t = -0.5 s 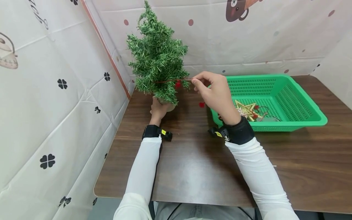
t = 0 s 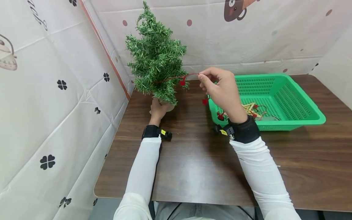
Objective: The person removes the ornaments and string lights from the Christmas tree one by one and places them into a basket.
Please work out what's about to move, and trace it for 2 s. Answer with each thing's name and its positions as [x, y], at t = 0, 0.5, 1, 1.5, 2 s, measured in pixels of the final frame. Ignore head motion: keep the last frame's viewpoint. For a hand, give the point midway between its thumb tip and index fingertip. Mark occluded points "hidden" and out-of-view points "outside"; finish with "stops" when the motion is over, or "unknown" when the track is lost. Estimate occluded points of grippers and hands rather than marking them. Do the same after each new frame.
red string with pom-poms: [195, 75] [218, 64] [239, 65] [246, 98] [250, 111]
right hand: [200, 75] [226, 65] [249, 66] [261, 96] [266, 114]

